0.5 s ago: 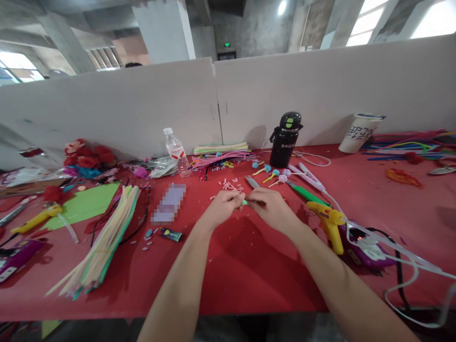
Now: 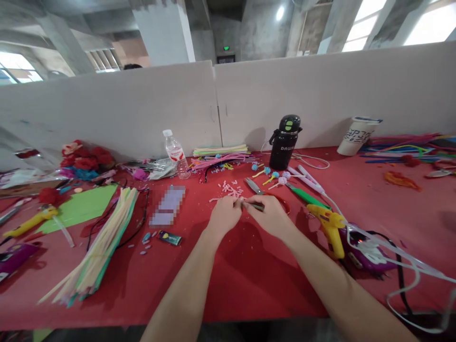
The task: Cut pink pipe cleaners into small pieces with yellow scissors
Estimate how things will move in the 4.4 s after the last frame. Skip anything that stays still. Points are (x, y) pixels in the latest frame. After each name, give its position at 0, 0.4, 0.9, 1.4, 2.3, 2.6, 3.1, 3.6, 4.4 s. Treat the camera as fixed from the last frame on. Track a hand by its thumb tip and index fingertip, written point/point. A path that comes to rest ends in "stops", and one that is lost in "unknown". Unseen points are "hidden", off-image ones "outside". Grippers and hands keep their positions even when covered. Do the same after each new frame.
green pipe cleaner lollipop: (241, 202) (237, 200) (245, 207) (245, 204) (240, 197) (239, 192) (246, 205) (241, 194) (245, 197)
left hand: (241, 199)/(239, 212) (237, 189)/(234, 203) (248, 205)/(242, 218) (245, 200)/(240, 215) (238, 200)/(239, 205) (238, 192)/(238, 198) (244, 213)/(244, 219) (240, 194)/(239, 202) (243, 199)/(244, 209)

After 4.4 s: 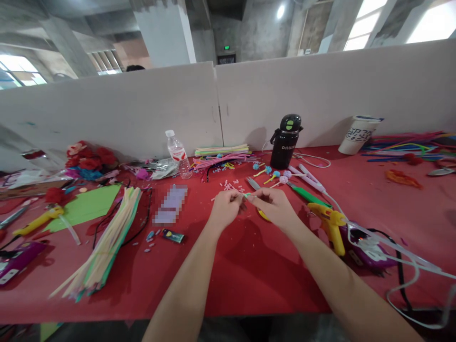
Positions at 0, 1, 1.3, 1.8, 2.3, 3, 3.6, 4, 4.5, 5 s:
left hand: (244, 198)/(245, 208) (243, 203)/(242, 212) (244, 193)/(242, 204) (245, 192)/(243, 200) (244, 191)/(246, 197) (243, 194)/(244, 201) (246, 199)/(248, 201) (245, 197)/(248, 195) (242, 190)/(242, 202) (245, 194)/(246, 201)

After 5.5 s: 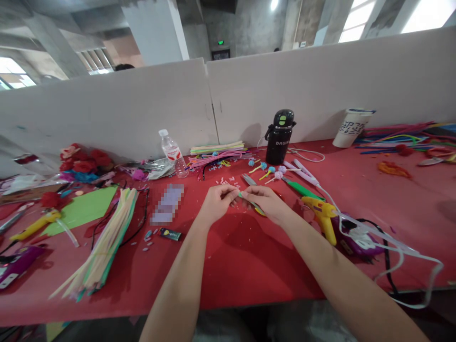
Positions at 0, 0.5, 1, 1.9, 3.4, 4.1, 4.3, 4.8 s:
green pipe cleaner lollipop: (241, 195) (244, 197) (240, 191) (238, 194) (237, 198) (233, 199) (232, 197) (233, 193)
left hand: (240, 193)/(241, 197) (240, 194)/(242, 194) (239, 190)/(239, 194) (240, 192)/(239, 200) (237, 188)/(236, 196) (232, 185)/(232, 193) (230, 185)/(234, 192) (239, 194)/(240, 193)
right hand: (243, 194)/(243, 200) (244, 195)/(246, 200) (243, 194)/(242, 199) (241, 195)/(243, 200) (234, 201)/(238, 204) (234, 207)/(237, 212) (235, 209)/(237, 215) (250, 223)/(256, 230)

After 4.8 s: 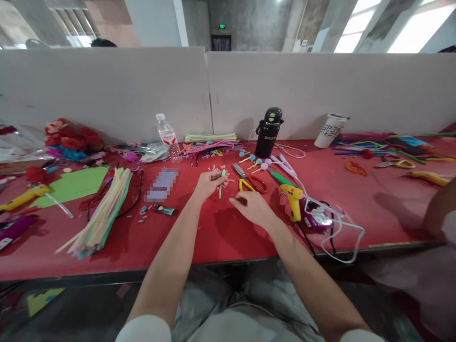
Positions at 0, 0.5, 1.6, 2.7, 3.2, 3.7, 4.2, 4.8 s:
green pipe cleaner lollipop: (222, 178) (229, 178) (209, 185) stops
yellow hot glue gun: (293, 198) (287, 192) (240, 191) (239, 192) (240, 191) (244, 189) (258, 182) (260, 182)
left hand: (228, 178)/(228, 178) (233, 179)/(232, 185) (210, 187)/(210, 194) stops
right hand: (234, 201)/(239, 207) (281, 203)/(290, 202) (233, 196)/(234, 198) (232, 197)/(232, 200) (231, 198)/(226, 191) (238, 194)/(236, 193) (253, 187)/(255, 183) (256, 188)/(258, 183)

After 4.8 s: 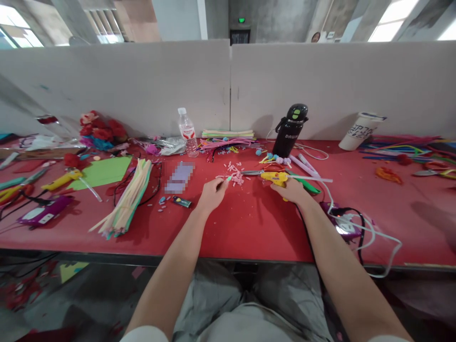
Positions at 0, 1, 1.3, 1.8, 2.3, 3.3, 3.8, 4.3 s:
green pipe cleaner lollipop: (228, 180) (230, 180) (230, 180) (230, 166) (225, 168) (229, 167) (237, 170) (239, 171)
left hand: (228, 182)/(225, 191) (229, 183)/(225, 192) (229, 183)/(224, 192) (232, 167)/(226, 176) (226, 170)/(222, 177) (228, 170)/(224, 177) (240, 174)/(238, 179) (242, 175)/(240, 182)

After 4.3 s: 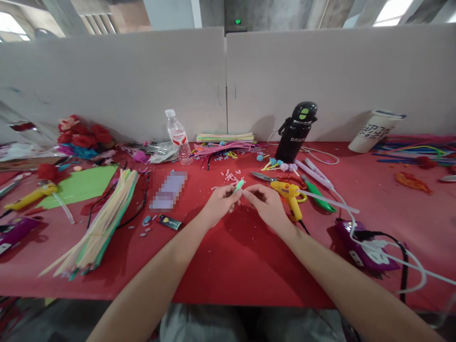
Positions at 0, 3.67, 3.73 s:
green pipe cleaner lollipop: (239, 185) (227, 163) (223, 164)
scissors with yellow and red handles: (269, 180) (282, 169) (281, 169)
left hand: (243, 192)/(240, 198) (234, 166)/(231, 172) (231, 168)/(228, 173)
right hand: (248, 193)/(245, 194) (282, 181)/(289, 179) (282, 180)/(288, 180)

